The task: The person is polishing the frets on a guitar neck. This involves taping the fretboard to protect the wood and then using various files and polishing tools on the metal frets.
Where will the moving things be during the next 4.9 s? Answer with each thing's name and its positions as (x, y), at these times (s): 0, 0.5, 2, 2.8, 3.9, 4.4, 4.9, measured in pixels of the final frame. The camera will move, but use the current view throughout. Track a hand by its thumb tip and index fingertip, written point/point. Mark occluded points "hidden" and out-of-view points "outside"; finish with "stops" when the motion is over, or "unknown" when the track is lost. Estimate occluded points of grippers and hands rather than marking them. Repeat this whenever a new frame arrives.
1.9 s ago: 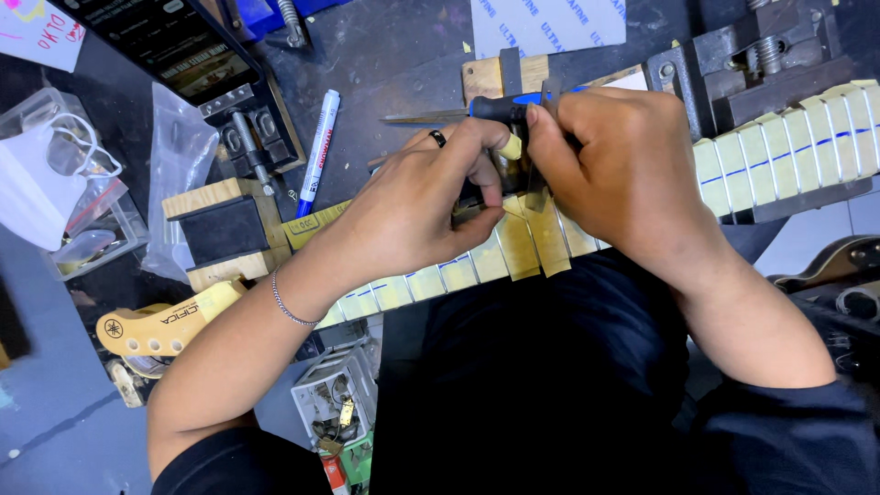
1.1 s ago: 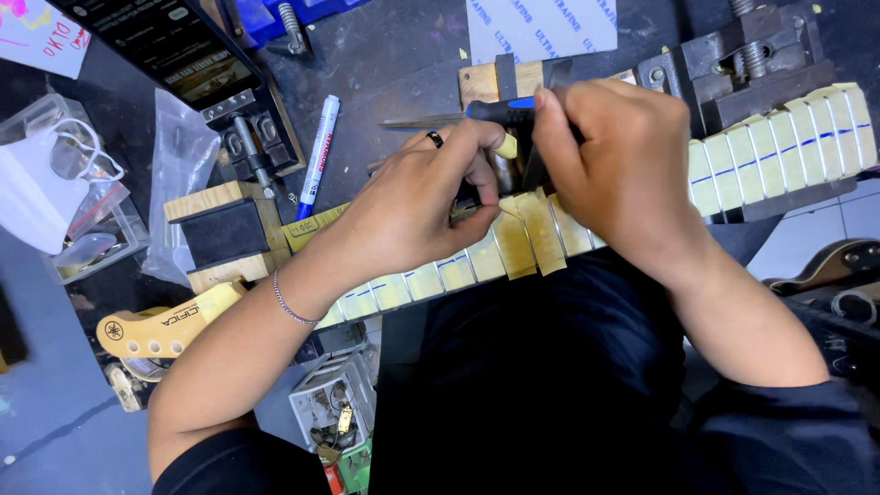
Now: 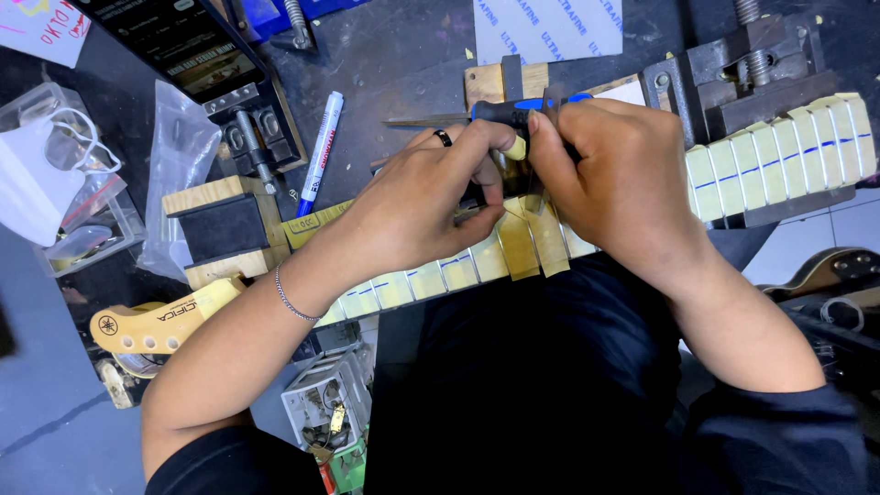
flat steel blade: (540, 148) (562, 132) (592, 294) hidden hidden (543, 274) (543, 274)
thin strip of masking tape: (517, 216) (516, 215) hidden (541, 187) (503, 204) (526, 222) (536, 220)
left hand: (487, 207)/(507, 156) (489, 209)/(506, 159) (557, 252)/(565, 145) (526, 193)/(514, 106) (510, 216)/(496, 107) (504, 204)/(499, 151) (494, 219)/(508, 187)
right hand: (537, 116)/(585, 172) (564, 101)/(607, 172) (605, 270)/(578, 285) (608, 235)/(631, 203) (502, 223)/(512, 210) (539, 243)/(537, 242) (583, 222)/(573, 240)

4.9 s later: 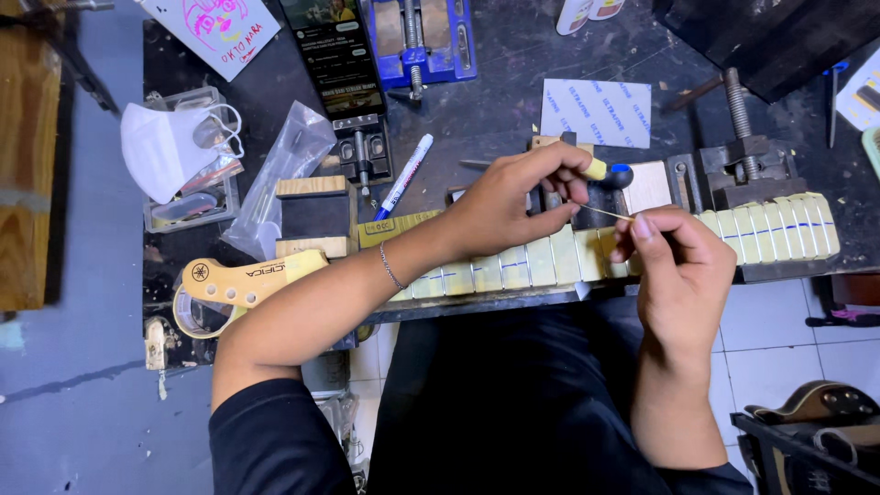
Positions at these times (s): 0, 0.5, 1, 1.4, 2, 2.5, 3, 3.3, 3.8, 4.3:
thin strip of masking tape: (605, 212) (612, 225) (597, 233) (585, 239) (596, 247) (592, 281) (577, 280) stops
left hand: (573, 209)/(594, 180) (579, 226)/(593, 166) (587, 247)/(596, 214) (584, 240)/(596, 212) (595, 253)/(611, 219) (591, 270)/(616, 240) (585, 264)/(611, 246) (579, 294)/(613, 252) (584, 286)/(612, 253) (583, 272)/(603, 235)
right hand: (639, 217)/(627, 235) (641, 214)/(631, 228) (617, 233)/(590, 237) (592, 251)/(580, 252) (597, 263)/(581, 254) (598, 296)/(582, 286) (602, 291)/(575, 291) (597, 292)/(573, 294) (584, 301)/(576, 297) (581, 314)/(574, 314)

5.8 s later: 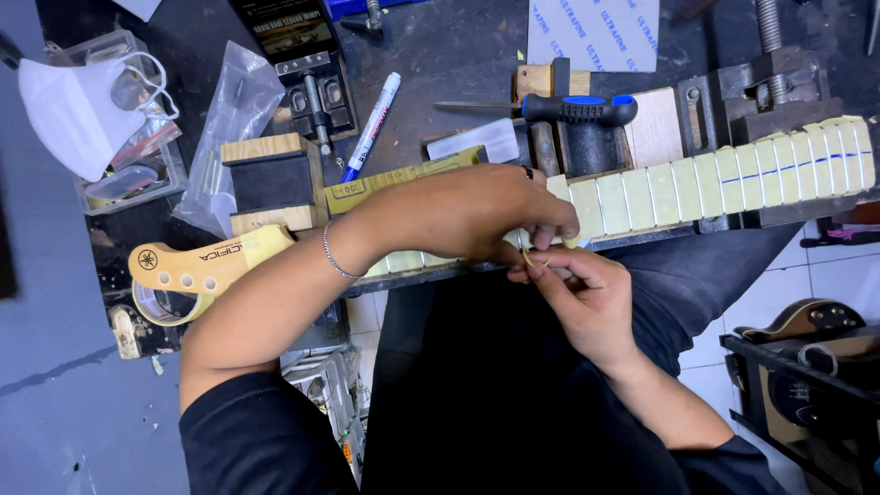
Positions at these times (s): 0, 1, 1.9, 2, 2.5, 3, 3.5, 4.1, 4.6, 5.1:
thin strip of masking tape: (527, 256) (522, 239) (517, 225) stops
left hand: (520, 271)/(553, 246) (521, 213)/(550, 187) (507, 177)/(546, 171) stops

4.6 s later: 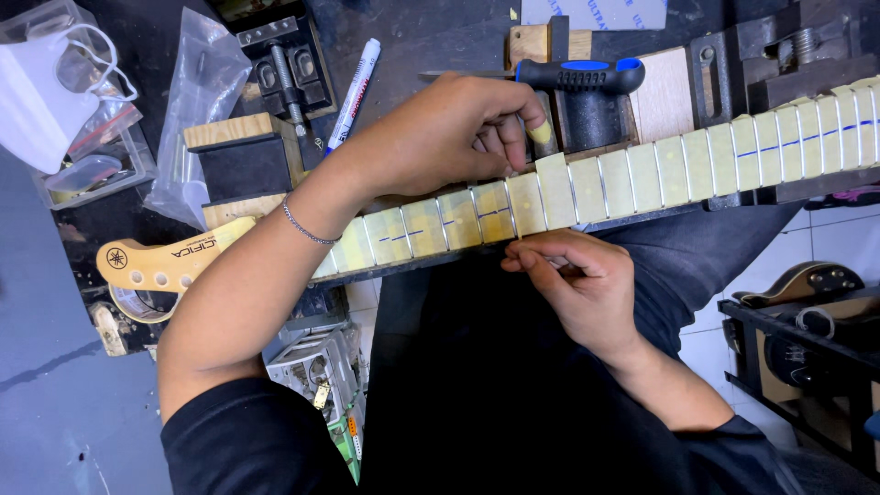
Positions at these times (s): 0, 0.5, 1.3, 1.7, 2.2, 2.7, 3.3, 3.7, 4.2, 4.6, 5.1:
left hand: (504, 160)/(540, 142) (504, 162)/(539, 144) (519, 173)/(531, 146) (491, 155)/(528, 147) (500, 158)/(525, 148) (499, 158)/(524, 152) (497, 154)/(522, 148) (499, 155)/(522, 149) (503, 158)/(518, 153) (498, 154)/(518, 148) (510, 164)/(521, 147)

